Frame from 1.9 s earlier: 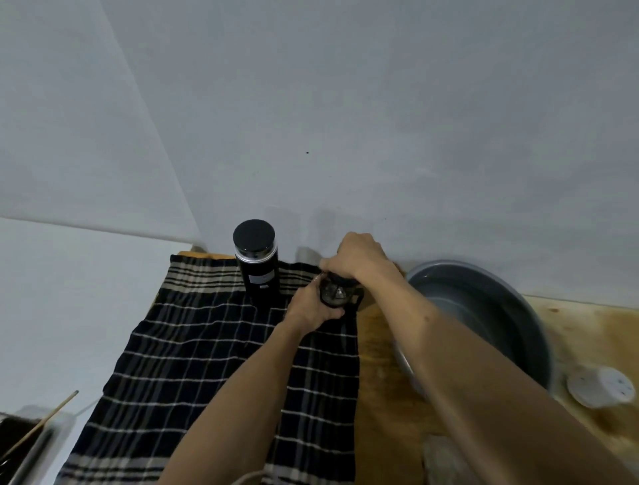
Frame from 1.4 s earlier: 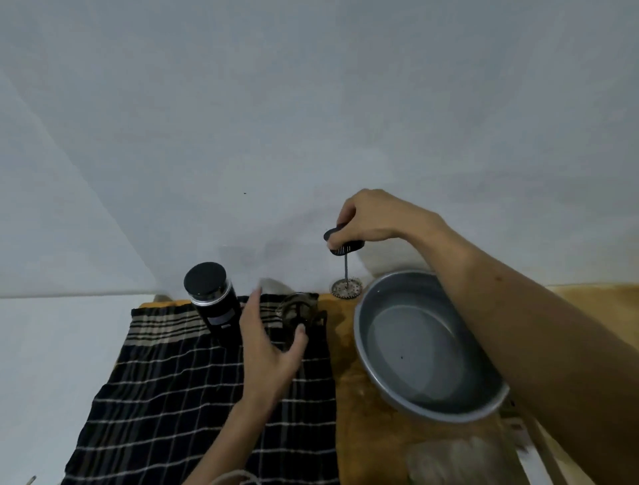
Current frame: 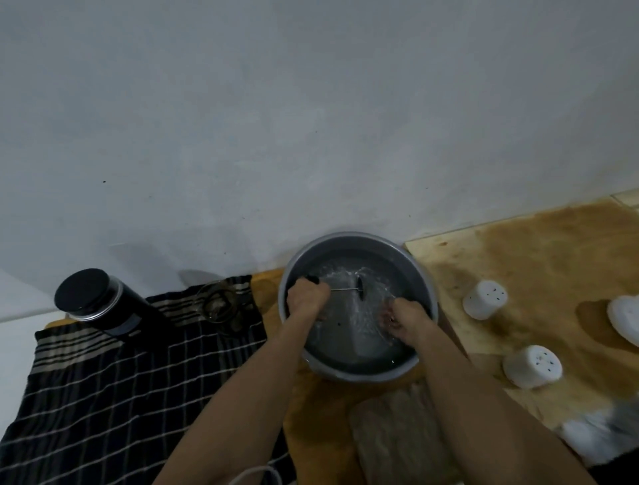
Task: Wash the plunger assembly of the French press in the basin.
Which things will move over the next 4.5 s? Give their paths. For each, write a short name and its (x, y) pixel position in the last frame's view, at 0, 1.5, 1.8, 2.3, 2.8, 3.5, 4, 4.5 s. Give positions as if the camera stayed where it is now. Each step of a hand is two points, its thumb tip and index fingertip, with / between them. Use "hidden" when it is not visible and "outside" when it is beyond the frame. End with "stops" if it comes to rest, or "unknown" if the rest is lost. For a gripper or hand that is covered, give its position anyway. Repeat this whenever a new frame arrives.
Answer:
left hand: (318, 285)/(312, 291) (322, 295)/(320, 306) (322, 300)/(317, 302) (323, 296)/(319, 301) (320, 298)/(315, 306) (335, 278)/(332, 288) (334, 266)/(328, 279) (318, 288)/(316, 295)
right hand: (386, 306)/(379, 311) (366, 275)/(355, 276) (384, 279)/(379, 279) (343, 281)/(331, 284) (380, 284)/(367, 285) (355, 300)/(343, 304) (383, 303)/(383, 306) (384, 285)/(377, 287)

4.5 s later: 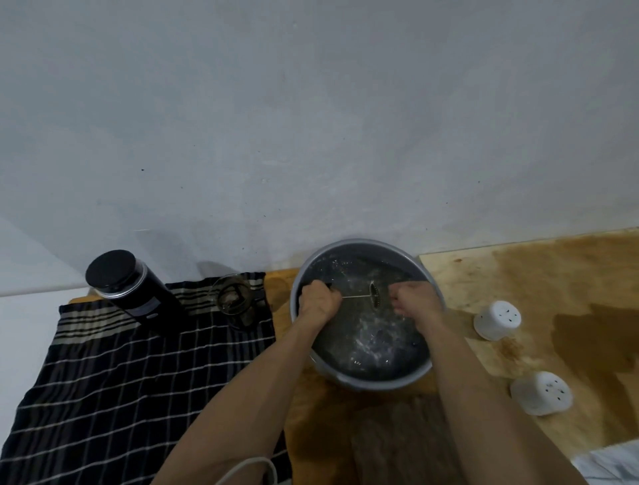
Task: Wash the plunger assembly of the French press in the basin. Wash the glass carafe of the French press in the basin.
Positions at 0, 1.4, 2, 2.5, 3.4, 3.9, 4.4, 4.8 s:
French press plunger with black cap: (350, 296) (365, 282) (362, 281) (351, 274) (138, 379) (144, 379) (140, 375) (140, 375)
left hand: (331, 291)/(327, 298) (349, 265)/(338, 283) (341, 265)/(336, 290) (335, 264)/(325, 278) (109, 388)/(92, 393) (118, 395)/(93, 383) (224, 339)/(207, 318) (251, 321)/(236, 294)
right hand: (397, 295)/(389, 296) (389, 272)/(387, 285) (394, 275)/(388, 287) (383, 265)/(381, 278) (158, 370)/(163, 376) (167, 370)/(180, 361) (258, 289)/(258, 282) (261, 298)/(252, 298)

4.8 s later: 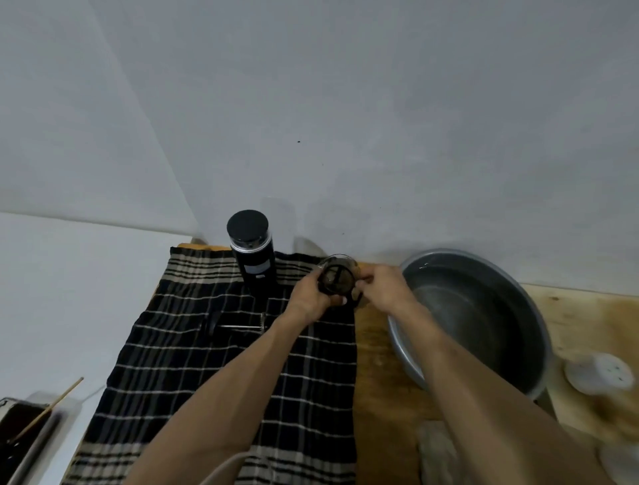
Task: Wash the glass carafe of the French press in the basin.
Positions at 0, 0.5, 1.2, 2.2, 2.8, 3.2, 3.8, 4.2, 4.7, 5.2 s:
glass carafe with black frame: (338, 280) (416, 247) (449, 288) (437, 295) (446, 285) (436, 293) (438, 297) (432, 303) (424, 311) (431, 312)
left hand: (345, 305)/(332, 275) (424, 253)/(429, 230) (447, 308)/(449, 312) (450, 322)/(445, 312) (440, 312)/(447, 298) (442, 318)/(441, 313) (432, 306)/(436, 286) (429, 292)/(440, 274) (423, 295)/(438, 283) (428, 297)/(444, 286)
right hand: (361, 284)/(351, 283) (460, 231)/(449, 239) (481, 306)/(467, 306) (472, 323)/(470, 317) (494, 330)/(484, 329) (507, 305)/(490, 306) (512, 298)/(494, 301) (500, 324)/(488, 326) (495, 320)/(485, 323) (477, 324)/(473, 327)

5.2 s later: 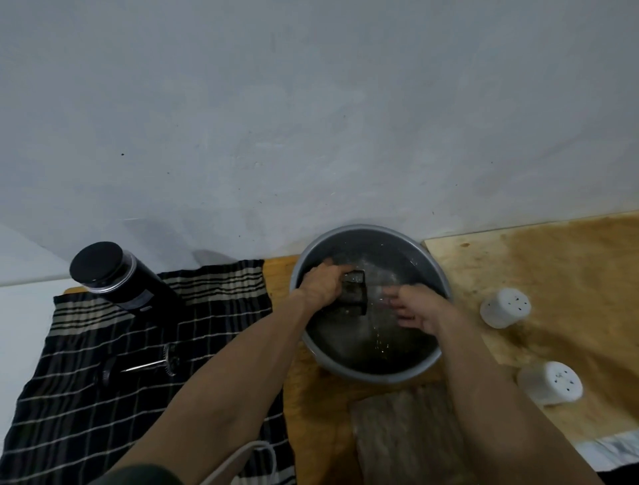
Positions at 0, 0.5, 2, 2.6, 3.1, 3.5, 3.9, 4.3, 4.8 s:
glass carafe with black frame: (349, 291) (349, 276) (361, 274) (361, 249) (358, 265) (365, 272) (328, 242) (218, 279) (234, 295)
left hand: (338, 279)/(353, 263) (349, 250)/(354, 247) (350, 249)/(344, 257) (380, 229)/(360, 200) (378, 254)/(354, 204) (378, 262)/(359, 234) (339, 230)/(328, 200) (229, 279)/(214, 250) (244, 307)/(225, 274)
right hand: (383, 295)/(383, 298) (384, 277)/(375, 278) (389, 275)/(376, 274) (385, 252)/(385, 235) (384, 264)/(382, 247) (389, 268)/(388, 253) (361, 231)/(361, 216) (253, 269)/(252, 255) (265, 292)/(260, 286)

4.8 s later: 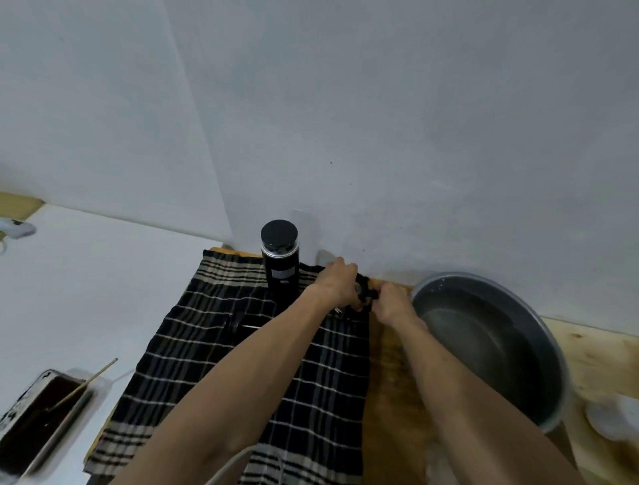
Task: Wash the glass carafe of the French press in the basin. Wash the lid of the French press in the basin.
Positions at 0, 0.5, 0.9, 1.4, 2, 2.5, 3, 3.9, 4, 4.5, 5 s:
round black lid: (279, 234) (279, 234) (271, 232) (272, 234) (268, 230) (326, 188) (443, 275) (442, 328) (441, 331) (456, 331) (453, 325)
left hand: (361, 309)/(349, 275) (258, 193)/(264, 178) (289, 282)/(272, 240) (290, 271)/(272, 244) (289, 272)/(273, 246) (263, 259)/(230, 205) (424, 270)/(421, 274) (439, 334)/(440, 313) (440, 329)/(442, 316) (448, 327)/(449, 320) (446, 323)/(443, 316)
right hand: (378, 303)/(371, 296) (335, 222)/(331, 206) (278, 251)/(261, 218) (284, 250)/(260, 222) (274, 247)/(264, 229) (341, 187)/(334, 192) (458, 262)/(438, 275) (495, 330)/(490, 333) (499, 341)/(491, 343) (499, 341)/(492, 344) (487, 325)/(479, 325)

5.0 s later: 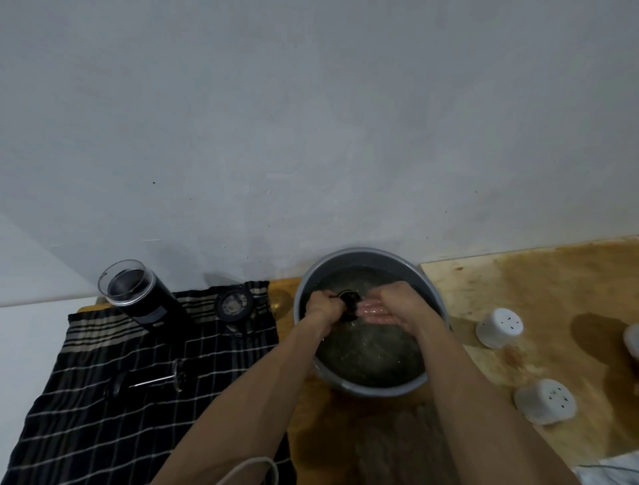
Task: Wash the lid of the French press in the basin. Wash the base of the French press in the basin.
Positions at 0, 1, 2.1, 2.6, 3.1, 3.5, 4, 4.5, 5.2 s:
round black lid: (347, 304) (363, 274) (340, 291) (239, 360) (250, 389) (233, 390) stops
black cylindrical grinder body with clear top: (140, 300) (140, 300) (140, 300) (140, 300) (140, 300) (143, 305) (118, 283) (40, 252) (117, 291)
dark translucent grinder base cup: (173, 329) (173, 329) (173, 329) (173, 329) (173, 329) (176, 341) (175, 315) (135, 307) (200, 290)
left hand: (344, 304)/(341, 297) (351, 275)/(355, 266) (340, 296)/(340, 283) (239, 380)/(228, 343) (246, 405)/(236, 380) (171, 338)/(142, 337) (145, 283)/(127, 278) (46, 246)/(74, 248) (146, 300)/(121, 284)
right hand: (371, 295)/(365, 297) (374, 274)/(375, 266) (353, 297)/(348, 292) (255, 358)/(255, 347) (258, 382)/(258, 381) (192, 302)/(193, 302) (173, 306)/(178, 281) (104, 353)/(116, 330) (172, 341)/(169, 292)

